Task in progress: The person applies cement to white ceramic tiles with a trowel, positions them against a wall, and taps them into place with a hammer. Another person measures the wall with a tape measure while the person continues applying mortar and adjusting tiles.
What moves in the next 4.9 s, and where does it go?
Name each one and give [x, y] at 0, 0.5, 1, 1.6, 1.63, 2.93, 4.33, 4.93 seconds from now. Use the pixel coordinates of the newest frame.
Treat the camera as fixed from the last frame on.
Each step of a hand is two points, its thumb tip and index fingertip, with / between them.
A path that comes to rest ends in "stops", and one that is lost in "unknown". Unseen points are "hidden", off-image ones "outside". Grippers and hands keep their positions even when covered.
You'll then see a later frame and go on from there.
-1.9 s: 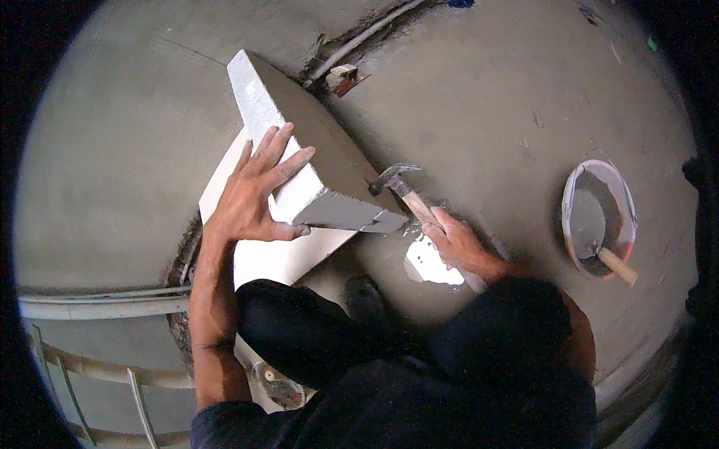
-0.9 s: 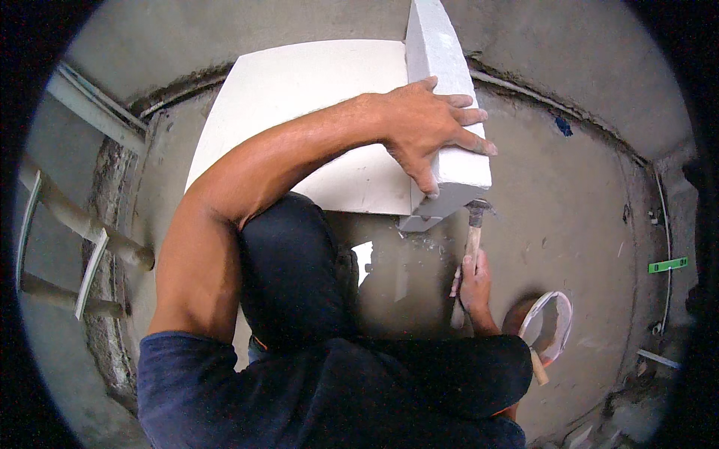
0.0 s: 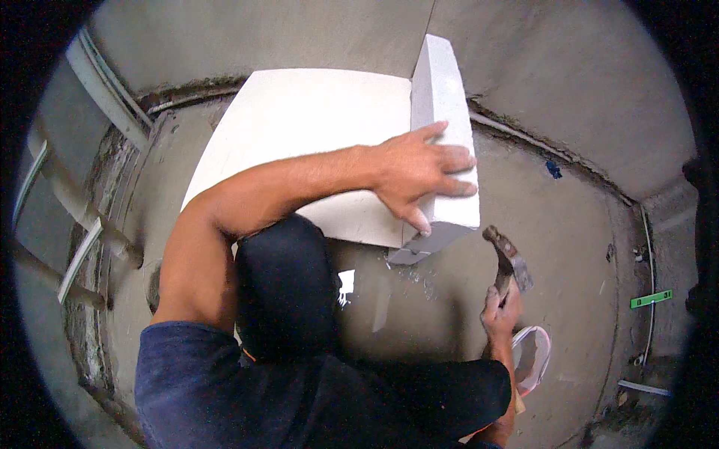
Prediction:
claw hammer with wooden handle: [503, 275] [500, 99] [460, 80] [447, 37] [447, 37] [445, 85] [547, 100] [547, 100]
left hand: [418, 228]/[475, 190] [418, 240]/[476, 206] [421, 241]/[478, 210] [424, 218]/[469, 182] [424, 219]/[469, 182] [416, 165]/[431, 138] [261, 196]/[283, 165] [645, 326]/[637, 313]
right hand: [491, 290]/[502, 275] [505, 139]/[514, 116] [490, 120]/[494, 100] [473, 62]/[481, 55] [473, 63]/[480, 56] [458, 109]/[469, 105] outside outside

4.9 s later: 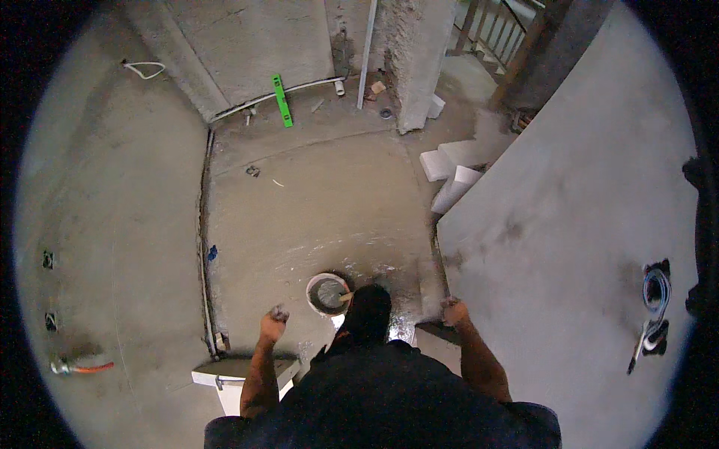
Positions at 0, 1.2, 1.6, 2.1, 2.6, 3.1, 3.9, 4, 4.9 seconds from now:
flat metal ruler: hidden [498, 173] [498, 173] [496, 176] [508, 201] stops
left hand: [287, 312]/[283, 307] [384, 158]/[385, 160] [410, 156]/[412, 152] [478, 159]/[481, 152] [480, 160]/[485, 151] [479, 162]/[482, 154] stops
right hand: [440, 309]/[439, 308] [458, 135]/[455, 140] [468, 169]/[470, 172] [496, 180]/[500, 177] [513, 207]/[513, 207] [496, 187]/[497, 184] [497, 192]/[497, 194] [497, 191]/[497, 193] [506, 192]/[504, 193]

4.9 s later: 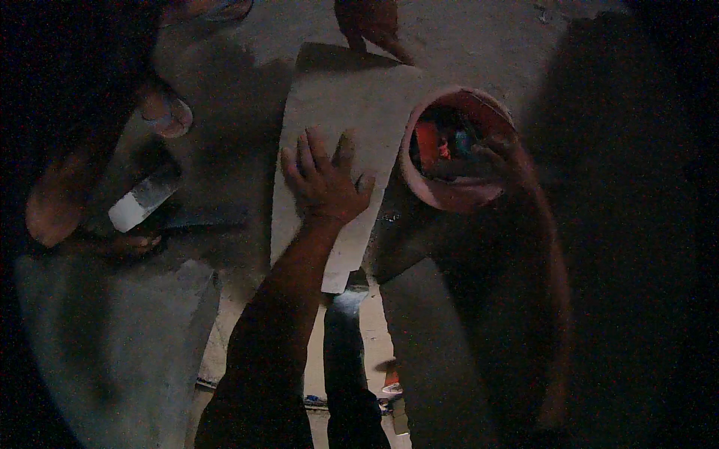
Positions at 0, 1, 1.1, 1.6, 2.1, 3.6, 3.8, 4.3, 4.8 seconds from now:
left hand: [369, 174]/[349, 134] [361, 166]/[336, 126] [361, 165]/[335, 126] [356, 173]/[333, 135] [358, 177]/[337, 137] outside outside [510, 447]/[503, 436] [525, 423]/[523, 422]
right hand: [480, 143]/[475, 142] [474, 149]/[460, 151] [473, 150]/[466, 152] [456, 176]/[459, 167] [439, 160]/[435, 159] outside outside [378, 436]/[376, 432] [413, 430]/[410, 426]

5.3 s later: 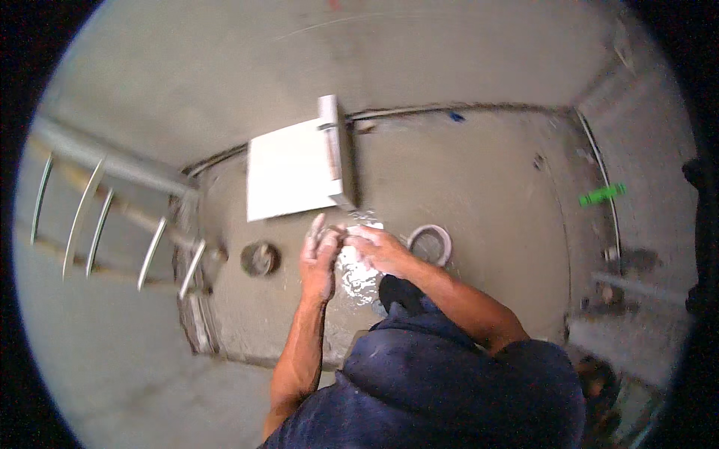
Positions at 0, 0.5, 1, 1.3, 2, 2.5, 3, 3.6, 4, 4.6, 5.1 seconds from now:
claw hammer with wooden handle: [331, 149] [331, 149] [331, 149] [331, 149] [331, 149] [329, 154] [341, 149] [352, 135] [357, 125] [354, 117] [354, 110]
dark metal nail: hidden [313, 223] hidden hidden hidden [293, 135] [307, 126] [322, 116] [331, 110] stops
left hand: [326, 239]/[318, 221] [303, 210]/[304, 202] [238, 267]/[238, 270] [222, 298]/[224, 301] [245, 196]/[247, 197] [302, 137]/[302, 136] [326, 112]/[329, 109] [329, 111]/[332, 107] stops
right hand: [349, 240]/[348, 247] [329, 213]/[329, 217] [321, 117]/[329, 100] [294, 66]/[305, 54] [372, 232]/[377, 233] [330, 172]/[340, 154] [348, 160]/[352, 148] [360, 145]/[361, 135] [364, 127]/[362, 121] [360, 113]/[358, 111] [359, 111]/[357, 110]

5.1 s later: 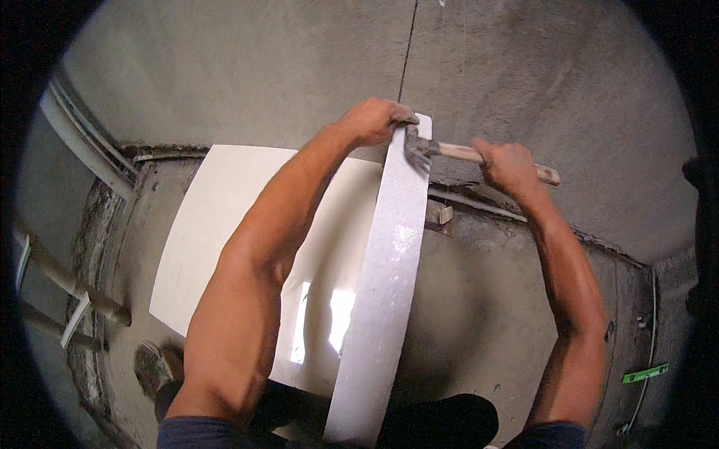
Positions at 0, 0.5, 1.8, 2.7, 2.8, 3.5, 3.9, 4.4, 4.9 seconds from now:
claw hammer with wooden handle: [474, 156] [471, 156] [475, 156] [469, 168] [464, 179] [478, 150] [480, 150] [475, 153] [474, 156]
left hand: [394, 126]/[413, 121] [376, 223]/[352, 177] [399, 300]/[374, 240] [403, 297]/[378, 243] [402, 297]/[376, 243] [406, 297]/[372, 232] [410, 299]/[380, 231] [404, 291]/[381, 243] [406, 294]/[386, 247]
right hand: [478, 166]/[475, 159] [481, 161]/[480, 156] [484, 159]/[481, 154] [475, 168]/[473, 163] [473, 176]/[471, 171] [487, 153]/[485, 148] [482, 154]/[480, 151] [482, 150]/[481, 146] [486, 160]/[483, 154]

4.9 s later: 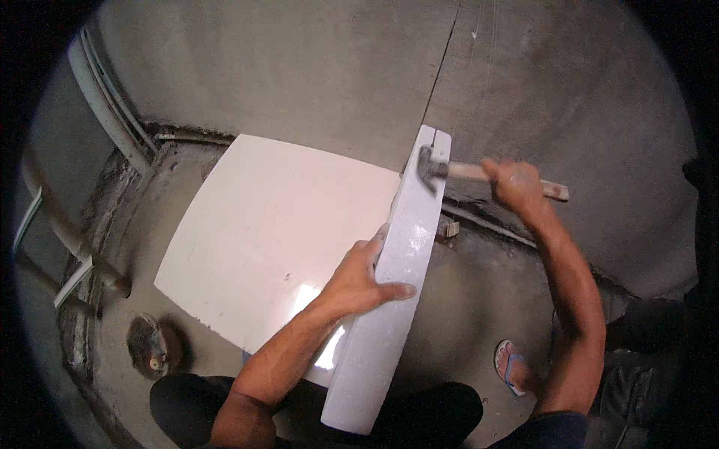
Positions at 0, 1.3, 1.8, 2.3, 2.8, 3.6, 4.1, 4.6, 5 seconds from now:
claw hammer with wooden handle: [485, 175] [479, 176] [475, 195] [465, 208] [460, 219] [488, 240] [566, 270] [289, 178] [288, 246]
left hand: [412, 290]/[398, 246] [417, 295]/[392, 234] [408, 292]/[393, 242] [412, 294]/[385, 231] [409, 294]/[384, 232] [408, 264]/[393, 222] [400, 216]/[380, 194] [250, 181]/[251, 170] [268, 201]/[272, 196]
right hand: [495, 180]/[493, 174] [488, 181]/[484, 176] [487, 193]/[486, 189] [482, 206]/[478, 202] [479, 210]/[474, 203] [474, 249]/[483, 237] [552, 277]/[563, 254] [270, 182]/[291, 159] [278, 252]/[298, 244]

